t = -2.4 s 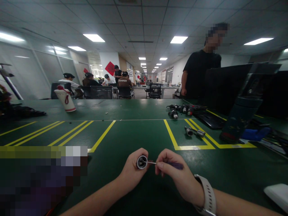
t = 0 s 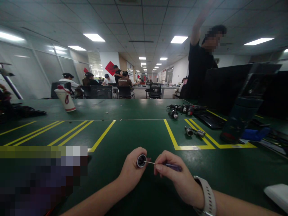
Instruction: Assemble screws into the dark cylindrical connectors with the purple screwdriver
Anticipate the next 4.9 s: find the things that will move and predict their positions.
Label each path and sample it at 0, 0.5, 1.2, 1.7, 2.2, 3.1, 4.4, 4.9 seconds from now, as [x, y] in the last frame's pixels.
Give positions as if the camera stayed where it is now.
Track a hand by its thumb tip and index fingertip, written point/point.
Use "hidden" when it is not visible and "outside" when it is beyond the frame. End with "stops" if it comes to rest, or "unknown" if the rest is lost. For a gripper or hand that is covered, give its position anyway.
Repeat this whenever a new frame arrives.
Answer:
purple screwdriver: [169, 166] [169, 161] [169, 160] [170, 166] [169, 165] [171, 166] [169, 159] [172, 162]
dark cylindrical connector: [141, 160] [142, 162] [142, 162] [142, 161] [141, 161] [145, 165] [145, 166] [143, 163]
left hand: [147, 161]/[146, 163] [149, 161]/[146, 164] [149, 163]/[146, 165] [148, 162]/[146, 164] [149, 162]/[146, 164] [150, 164]/[148, 167] [152, 167]/[149, 169] [155, 167]/[148, 166]
right hand: [156, 166]/[158, 169] [158, 163]/[160, 164] [158, 162]/[162, 163] [158, 165]/[160, 170] [157, 166]/[159, 169] [156, 158]/[162, 175] [159, 151]/[162, 162] [161, 155]/[163, 167]

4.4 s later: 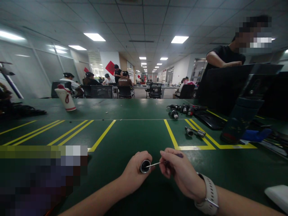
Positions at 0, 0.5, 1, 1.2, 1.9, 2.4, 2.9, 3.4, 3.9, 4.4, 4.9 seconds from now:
purple screwdriver: [169, 159] [172, 162] [173, 155] [173, 153] [163, 162] [167, 151] [186, 134] [186, 134] [201, 127] [202, 131] [193, 126]
dark cylindrical connector: [145, 166] [142, 163] [143, 161] [142, 161] [149, 161] [157, 149] [181, 134] [182, 133] [178, 134] stops
dark cylindrical connector: [200, 133] [200, 133] [200, 133] [200, 133] [200, 133] [200, 133] hidden hidden hidden [198, 132] [189, 126]
left hand: [152, 167]/[149, 169] [155, 167]/[148, 166] [147, 156]/[150, 164] [147, 156]/[150, 163] [151, 160]/[155, 156] [152, 163]/[153, 144] [157, 168]/[159, 150] [159, 171]/[161, 154] [158, 171]/[161, 156] [158, 170]/[161, 156] [156, 169]/[161, 157]
right hand: [159, 151]/[162, 162] [161, 155]/[164, 168] [168, 145]/[170, 156] [171, 143]/[174, 153] [154, 167]/[153, 162] [163, 153]/[161, 150] [183, 133]/[182, 133] [185, 135]/[184, 134] [196, 127]/[197, 125] [197, 132]/[198, 129] [188, 128]/[191, 126]

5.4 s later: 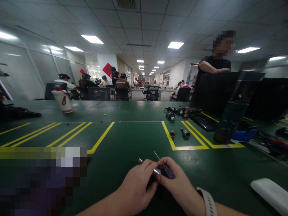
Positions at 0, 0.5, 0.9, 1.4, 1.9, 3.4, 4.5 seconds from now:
purple screwdriver: [166, 168] [166, 165] [169, 159] [176, 150] [174, 160] [176, 165] [169, 182]
dark cylindrical connector: [152, 169] [152, 166] [152, 168] [152, 170] [149, 159] [150, 161] [149, 166]
left hand: [152, 184]/[162, 169] [152, 185]/[164, 175] [152, 178]/[161, 165] [152, 185]/[162, 183] [146, 156]/[148, 152] [150, 166]/[152, 155] [152, 165]/[152, 160]
right hand: [156, 176]/[158, 168] [161, 174]/[158, 165] [162, 159]/[161, 157] [172, 147]/[173, 157] [165, 158]/[167, 169] [167, 163]/[164, 172] [161, 182]/[159, 186]

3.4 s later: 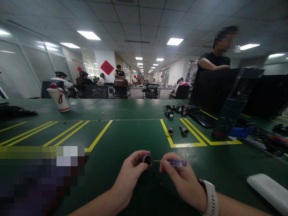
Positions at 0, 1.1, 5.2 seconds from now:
purple screwdriver: [173, 163] [166, 180] [177, 161]
dark cylindrical connector: [146, 160] [146, 165] [137, 194]
left hand: [148, 164]/[150, 153] [150, 163]/[150, 158] [143, 190]/[144, 182]
right hand: [164, 161]/[162, 170] [158, 180]/[156, 184] [169, 159]/[170, 172]

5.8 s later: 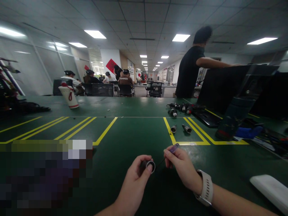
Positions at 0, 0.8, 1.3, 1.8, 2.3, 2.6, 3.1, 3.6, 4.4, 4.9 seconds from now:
purple screwdriver: [170, 152] [170, 153] [173, 151] [173, 150] [173, 149] [175, 148] [174, 173] [174, 180] [175, 186] [176, 187]
dark cylindrical connector: [149, 166] [155, 163] [150, 161] [144, 159] [145, 158] [147, 159] [150, 165] [150, 167] stops
left hand: [152, 164]/[153, 159] [158, 161]/[159, 158] [152, 157]/[152, 155] [144, 157]/[145, 152] [144, 156]/[145, 151] [148, 164]/[148, 152] [152, 165]/[152, 155] [151, 168]/[155, 157] stops
right hand: [163, 149]/[165, 157] [162, 150]/[164, 158] [166, 148]/[166, 156] [169, 145]/[169, 154] [169, 144]/[170, 151] [174, 140]/[174, 150] [163, 173]/[162, 183] [162, 179]/[161, 187] [163, 184]/[161, 191] [164, 185]/[162, 192]

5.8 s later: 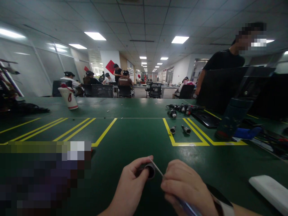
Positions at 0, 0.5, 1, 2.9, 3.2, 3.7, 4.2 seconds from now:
purple screwdriver: [176, 195] [169, 150] [196, 133] [171, 185] [179, 187] [180, 197] [177, 207]
dark cylindrical connector: [149, 171] [183, 143] [194, 135] [181, 132] stops
dark cylindrical connector: [186, 129] [186, 129] [186, 129] [133, 189] [135, 187] [138, 194] [138, 200]
left hand: [152, 167]/[155, 159] [156, 170]/[152, 154] [157, 177]/[155, 162] [140, 210]/[154, 199] [139, 186]/[141, 172] [140, 201]/[147, 185] [139, 206]/[152, 196]
right hand: [163, 191]/[157, 194] [167, 153]/[163, 151] [192, 131]/[192, 127] [162, 190]/[158, 181] [167, 185]/[166, 196] [167, 196]/[165, 207] [164, 207]/outside

